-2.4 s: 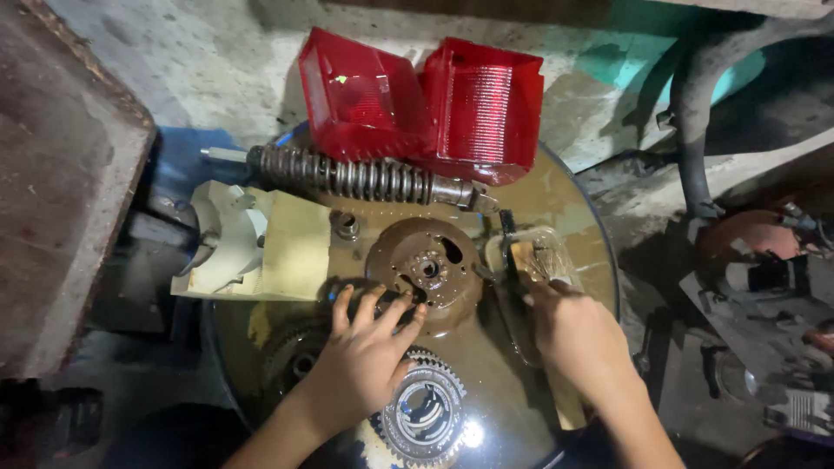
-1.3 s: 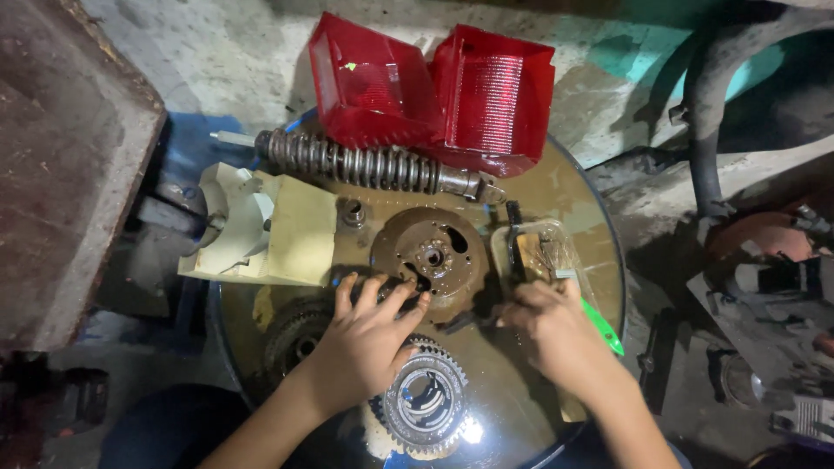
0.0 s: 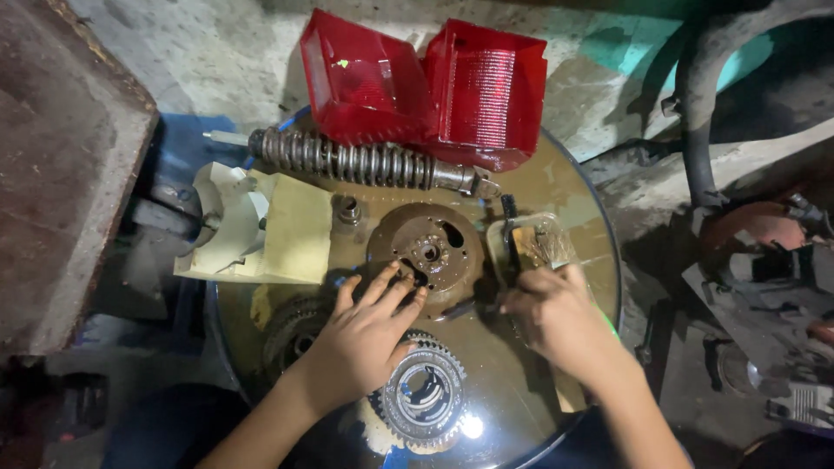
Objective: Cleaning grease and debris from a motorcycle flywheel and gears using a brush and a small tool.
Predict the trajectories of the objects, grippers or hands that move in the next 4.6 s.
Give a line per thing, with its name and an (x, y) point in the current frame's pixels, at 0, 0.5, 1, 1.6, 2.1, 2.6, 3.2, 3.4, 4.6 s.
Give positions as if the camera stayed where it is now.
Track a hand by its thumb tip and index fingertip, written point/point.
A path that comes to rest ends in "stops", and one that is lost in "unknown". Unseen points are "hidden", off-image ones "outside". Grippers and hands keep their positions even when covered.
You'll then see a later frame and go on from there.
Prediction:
left hand: (410, 342)/(424, 293) (408, 346)/(425, 296) (413, 350)/(427, 294) (419, 349)/(426, 294) (415, 351)/(425, 295) (417, 350)/(425, 291) (410, 349)/(426, 292) (410, 351)/(425, 292) (433, 349)/(426, 292)
right hand: (529, 318)/(506, 307) (543, 305)/(520, 302) (533, 307)/(511, 299) (519, 306)/(516, 309) (515, 315)/(503, 306) (513, 311)/(495, 307) (517, 319)/(493, 315) (528, 314)/(502, 307) (543, 308)/(515, 304)

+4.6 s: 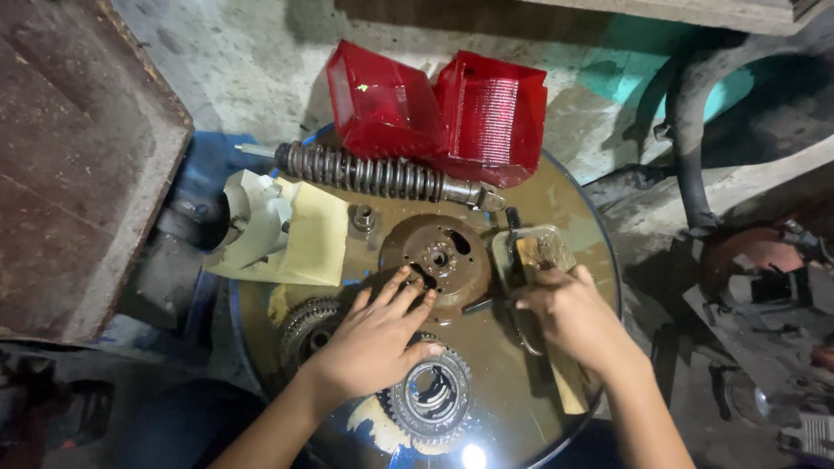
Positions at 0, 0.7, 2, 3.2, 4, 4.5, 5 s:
small black brush: (507, 298) (509, 307) (521, 300) (501, 323) (469, 317) (462, 332) (485, 308)
left hand: (441, 344)/(435, 293) (437, 349)/(436, 292) (429, 335)/(430, 288) (390, 311)/(429, 266) (401, 305)/(412, 246) (405, 301)/(420, 279) (401, 302)/(419, 293)
right hand: (546, 312)/(519, 308) (534, 319)/(514, 315) (539, 326)/(543, 317) (531, 348)/(515, 328) (502, 342)/(479, 315) (479, 352)/(469, 339) (514, 342)/(498, 326)

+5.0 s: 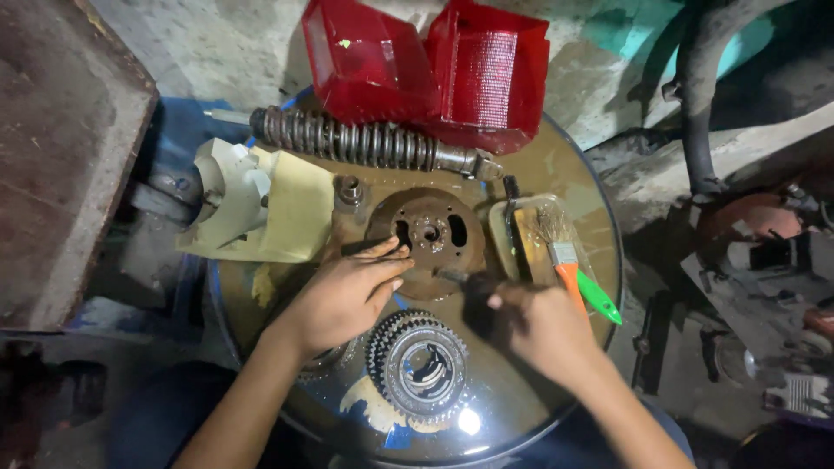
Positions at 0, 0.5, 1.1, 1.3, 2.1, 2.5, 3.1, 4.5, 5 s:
small black brush: (481, 284) (455, 314) (442, 314) (451, 292) (455, 285) (462, 293) (481, 285) (460, 293) (450, 294)
left hand: (392, 280)/(411, 270) (399, 283)/(407, 223) (399, 286)/(407, 229) stops
right hand: (511, 318)/(494, 301) (487, 337)/(477, 328) (463, 345)/(453, 320) (481, 332)/(462, 305) (477, 323)/(466, 297) (500, 327)/(475, 306) (501, 318)/(496, 304) (490, 310)/(479, 304) (478, 305)/(468, 305)

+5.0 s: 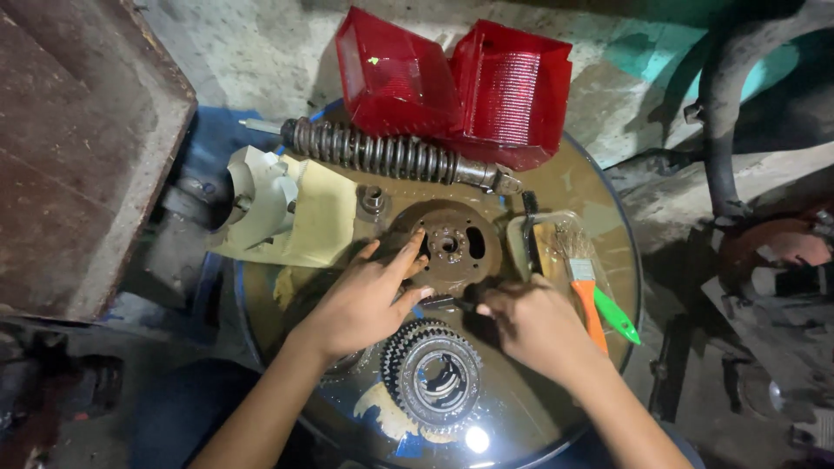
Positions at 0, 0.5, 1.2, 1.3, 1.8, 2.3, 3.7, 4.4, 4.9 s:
small black brush: (467, 302) (472, 293) (497, 289) (471, 300) (469, 296) (488, 291) (477, 301) stops
right hand: (494, 314)/(484, 314) (499, 310)/(486, 308) (523, 306)/(514, 304) (498, 308)/(488, 310) (495, 309)/(486, 308) (518, 307)/(504, 307) (506, 315)/(498, 312) (500, 318)/(492, 309) (501, 324)/(493, 319)

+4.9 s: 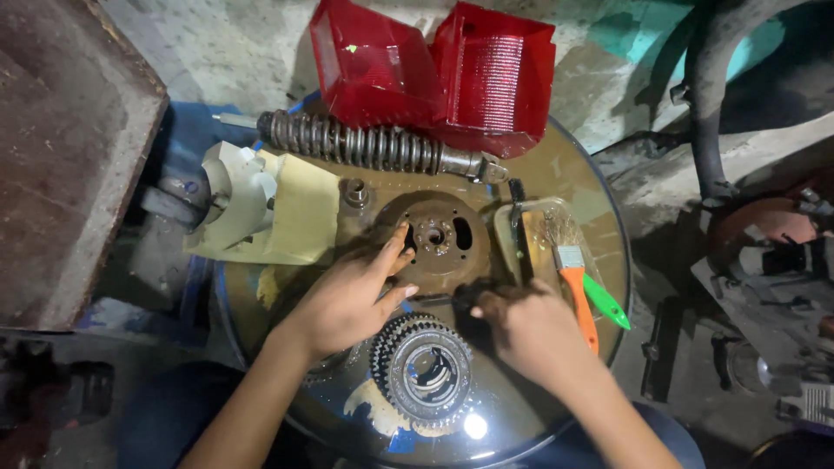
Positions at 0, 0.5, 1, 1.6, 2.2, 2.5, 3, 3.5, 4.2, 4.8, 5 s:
small black brush: (465, 300) (490, 283) (470, 295) (490, 284) (469, 306) (471, 302) (492, 299) (488, 311) (489, 293) (474, 302) (483, 292)
right hand: (490, 317)/(482, 312) (530, 313)/(509, 289) (505, 314)/(491, 307) (523, 311)/(508, 299) (497, 325)/(487, 315) (499, 318)/(482, 307) (527, 331)/(511, 318) (537, 349)/(542, 347) (528, 321)/(516, 310) (486, 315)/(485, 315) (496, 309)/(488, 305)

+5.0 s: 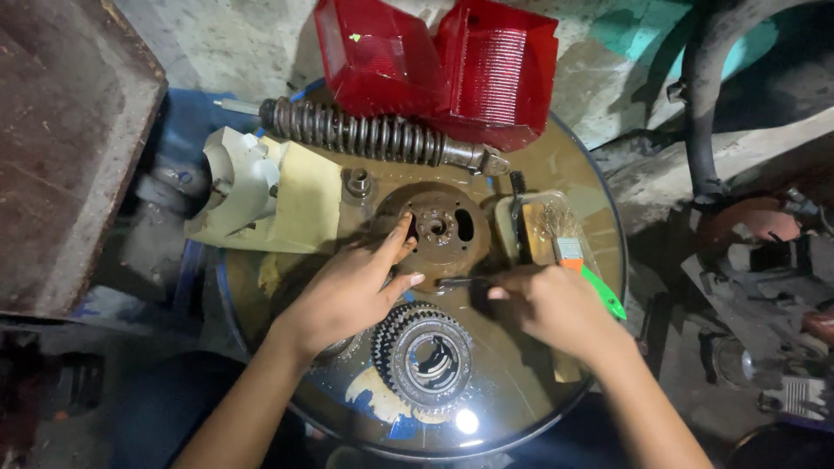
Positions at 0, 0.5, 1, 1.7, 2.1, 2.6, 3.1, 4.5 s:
small black brush: (483, 281) (474, 291) (488, 279) (492, 279) (487, 280) (476, 293) (494, 264) (461, 275)
left hand: (414, 278)/(410, 220) (411, 257)/(410, 219) (413, 259)/(410, 222) (413, 261)/(408, 221) (412, 262)/(410, 221) (421, 274)/(410, 218) (428, 293)/(411, 210) (474, 355)/(435, 213)
right hand: (497, 297)/(489, 294) (489, 309)/(482, 309) (503, 292)/(497, 291) (511, 290)/(504, 291) (500, 292)/(492, 294) (486, 305)/(481, 305) (517, 281)/(516, 274) (453, 318)/(454, 322)

